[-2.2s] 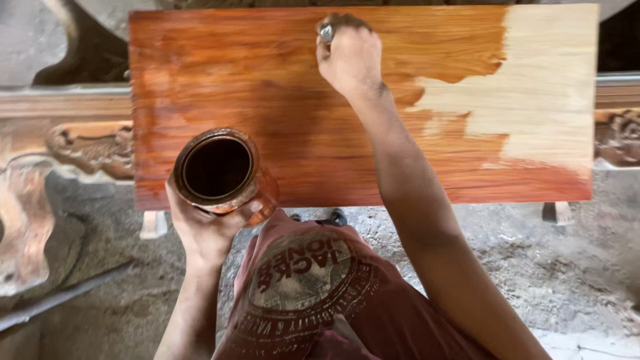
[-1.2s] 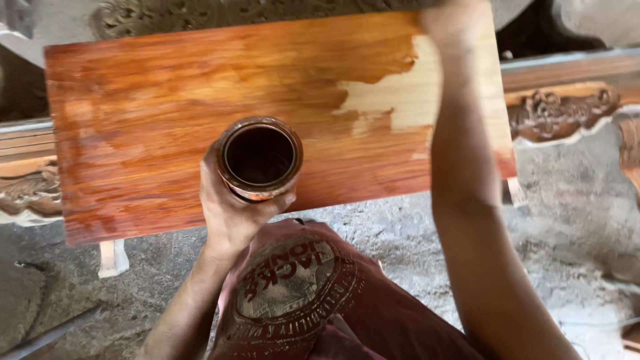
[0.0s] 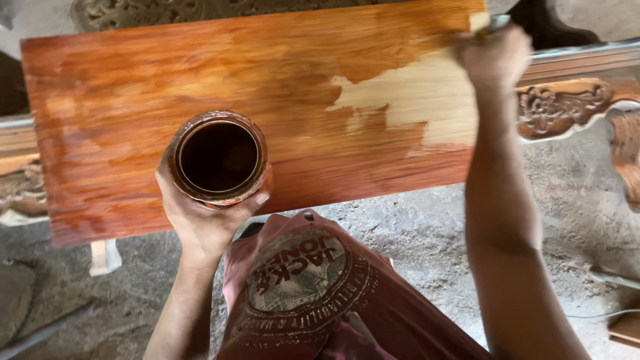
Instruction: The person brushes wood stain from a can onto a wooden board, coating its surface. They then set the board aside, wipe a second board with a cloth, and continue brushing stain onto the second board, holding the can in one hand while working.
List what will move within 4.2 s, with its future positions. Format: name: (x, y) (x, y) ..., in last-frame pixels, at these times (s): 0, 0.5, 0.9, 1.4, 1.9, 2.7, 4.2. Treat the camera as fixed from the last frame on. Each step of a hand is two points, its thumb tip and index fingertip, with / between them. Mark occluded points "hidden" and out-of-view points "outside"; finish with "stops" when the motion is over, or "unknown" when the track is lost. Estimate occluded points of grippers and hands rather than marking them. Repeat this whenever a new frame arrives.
orange can of wood stain: (220, 161) (105, 168) (58, 185) (54, 193) (35, 217) (41, 235) (326, 162)
yellow-handled paintbrush: (485, 30) (413, 70) (333, 101) (392, 122) (426, 72) (255, 108) (523, 139)
left hand: (265, 191)/(184, 147) (161, 196)/(61, 167) (110, 205)/(7, 176) (110, 217)/(5, 184) (91, 241)/outside (90, 259)/outside (346, 195)/(300, 141)
right hand: (465, 28)/(472, 45) (422, 58)/(410, 61) (344, 107)/(340, 109) (382, 110)/(382, 122) (402, 66)/(410, 81) (246, 103)/(244, 104) (526, 131)/(523, 128)

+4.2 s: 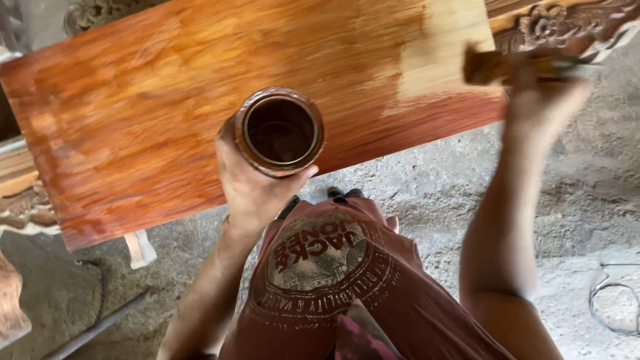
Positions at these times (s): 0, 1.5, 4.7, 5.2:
orange can of wood stain: (280, 133) (274, 125) (224, 138) (241, 139)
yellow-handled paintbrush: (520, 67) (363, 123) outside hidden
left hand: (313, 164)/(242, 115) (304, 152)/(232, 102) (268, 168)/(177, 123) (283, 169)/(199, 123)
right hand: (523, 55)/(519, 52) (369, 122)/(377, 117) outside unknown

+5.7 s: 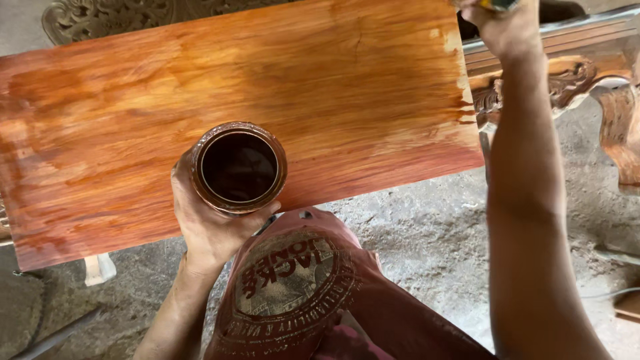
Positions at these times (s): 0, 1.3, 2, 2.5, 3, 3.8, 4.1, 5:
orange can of wood stain: (239, 169) (234, 152) (229, 159) (229, 166) (213, 172) (124, 220) outside outside
yellow-handled paintbrush: hidden (481, 138) (475, 146) (495, 97) (428, 27) (370, 105) (359, 79) outside
left hand: (277, 200)/(201, 147) (269, 186)/(200, 137) (265, 191)/(199, 143) (265, 197)/(195, 145) (257, 200)/(177, 152) (191, 227)/(93, 216) (84, 267)/outside outside

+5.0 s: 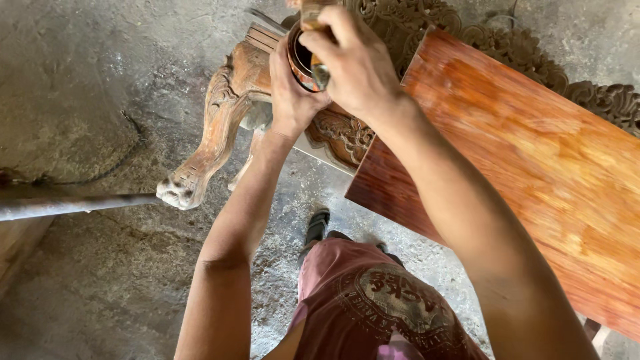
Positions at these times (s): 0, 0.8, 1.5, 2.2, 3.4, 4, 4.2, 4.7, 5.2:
orange can of wood stain: (304, 58) (323, 54) (320, 66) (320, 66) hidden hidden hidden hidden hidden
red-orange stained wooden board: (530, 175) (530, 175) (516, 205) (510, 223) outside outside outside outside outside
left hand: (340, 82)/(288, 34) (339, 118)/(279, 38) (338, 177)/(336, 178) (367, 271)/(390, 221) outside outside outside outside outside
right hand: (321, 62)/(309, 38) (438, 186)/(428, 180) (574, 319)/(545, 308) (598, 333)/(599, 317) outside outside outside outside outside

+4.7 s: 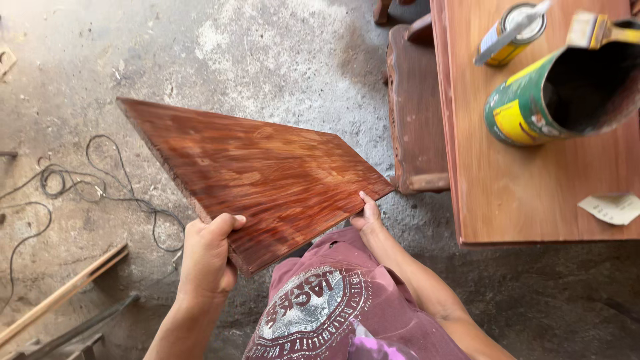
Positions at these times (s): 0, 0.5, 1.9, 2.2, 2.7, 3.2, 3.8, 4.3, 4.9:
red-orange stained wooden board: (265, 180) (246, 39) outside outside outside hidden hidden hidden hidden
pale unstained wooden board: (62, 293) (62, 293) (62, 293) (62, 293) (62, 293) (62, 293) (62, 293) (62, 293) (1, 342)
left hand: (240, 217)/(245, 205) (229, 51)/(237, 50) outside outside outside (162, 193)/(161, 183) (110, 261)/(104, 258) (35, 306)/(40, 308) outside
right hand: (359, 183)/(349, 179) (328, 96)/(319, 91) outside outside outside (170, 170)/(151, 180) (80, 256)/(57, 272) outside outside

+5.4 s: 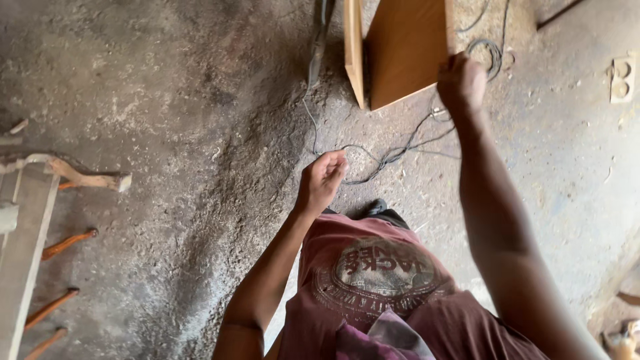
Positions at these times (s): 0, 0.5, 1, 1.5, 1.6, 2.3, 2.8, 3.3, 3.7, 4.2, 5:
pale unstained wooden board: (410, 48) (433, 86) (411, 117) (389, 147) (390, 148) (417, 120) (439, 151) (471, 235) (377, 299) outside outside
left hand: (346, 164)/(344, 154) (443, 126)/(429, 101) unknown
right hand: (435, 53)/(447, 60) (474, 128)/(477, 135) (412, 203)/(416, 187) (414, 198)/(416, 187) (412, 200)/(414, 189) (428, 138)/(441, 136) (474, 174)/(482, 182) (493, 246)/(503, 246) (393, 344)/(400, 339) outside outside

